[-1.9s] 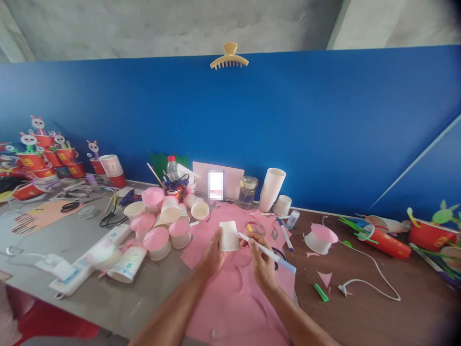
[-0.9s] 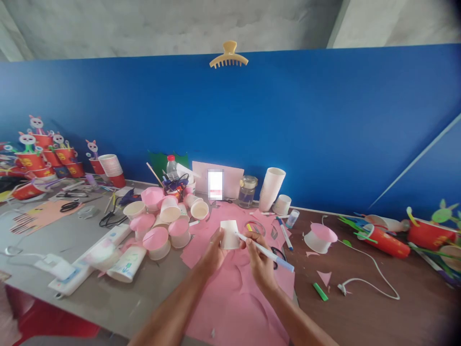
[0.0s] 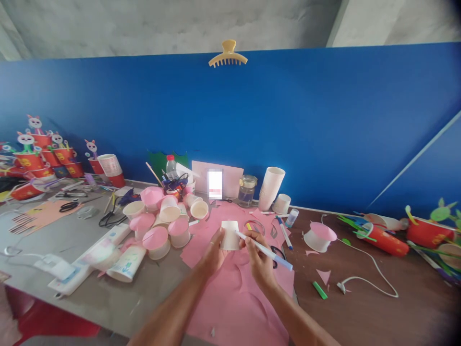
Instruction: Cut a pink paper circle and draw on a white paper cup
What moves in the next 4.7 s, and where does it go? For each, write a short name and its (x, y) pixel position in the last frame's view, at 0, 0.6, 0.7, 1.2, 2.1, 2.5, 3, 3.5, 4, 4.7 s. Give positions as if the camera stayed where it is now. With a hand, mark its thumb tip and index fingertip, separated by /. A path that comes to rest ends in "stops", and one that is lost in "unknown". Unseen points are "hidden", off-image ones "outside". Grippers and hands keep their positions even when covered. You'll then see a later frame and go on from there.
right hand: (247, 238)/(244, 237) (246, 238)/(243, 236) (246, 238)/(243, 237) (245, 239)/(242, 240) (247, 237)/(244, 238) (247, 237)/(244, 241) (247, 239)/(245, 245) (244, 242)/(241, 246) (243, 242)/(239, 243) (245, 240)/(243, 246)

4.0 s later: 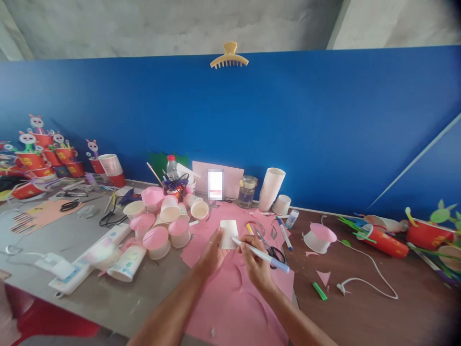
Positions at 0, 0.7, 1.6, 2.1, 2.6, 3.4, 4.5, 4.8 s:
white marker with blue cap: (261, 254) (264, 252) (269, 250) (265, 251) (262, 251) (263, 250) (257, 253) (259, 252)
right hand: (243, 242)/(239, 244) (245, 240)/(243, 246) (255, 235)/(246, 243) (251, 237)/(243, 238) (246, 238)/(243, 242) (248, 238)/(244, 243) (241, 242)/(237, 242) (243, 241)/(239, 243)

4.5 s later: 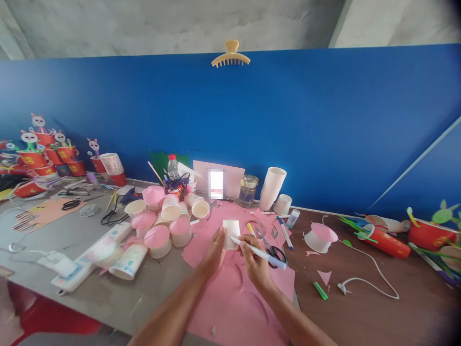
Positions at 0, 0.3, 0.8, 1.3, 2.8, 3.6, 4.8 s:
left hand: (223, 227)/(231, 239) (222, 227)/(231, 236) (220, 224)/(235, 228) (222, 223)/(237, 228) (219, 224)/(236, 228) (220, 224)/(239, 232) (226, 227)/(237, 234)
right hand: (242, 241)/(238, 241) (245, 240)/(240, 242) (250, 237)/(246, 231) (252, 237)/(245, 233) (251, 237)/(245, 233) (250, 239)/(244, 235) (249, 238)/(243, 238)

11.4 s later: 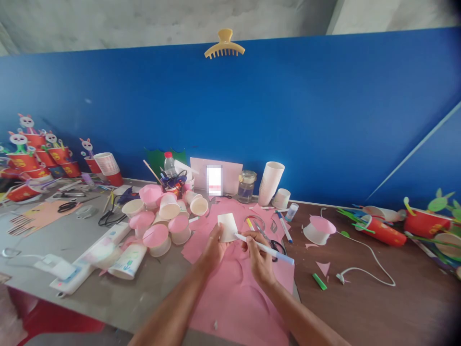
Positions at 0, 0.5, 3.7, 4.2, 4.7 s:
white marker with blue cap: (264, 248) (263, 247) hidden hidden (254, 247)

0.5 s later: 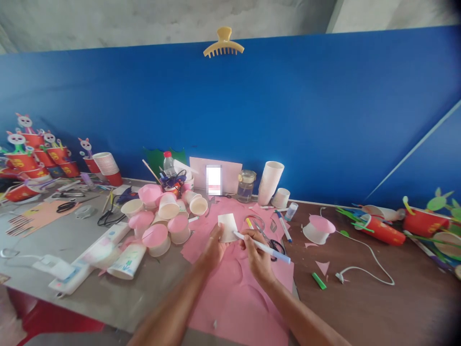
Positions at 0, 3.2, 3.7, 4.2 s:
left hand: (222, 222)/(232, 228) (219, 221)/(232, 223) (216, 219)/(232, 222) (220, 220)/(239, 220)

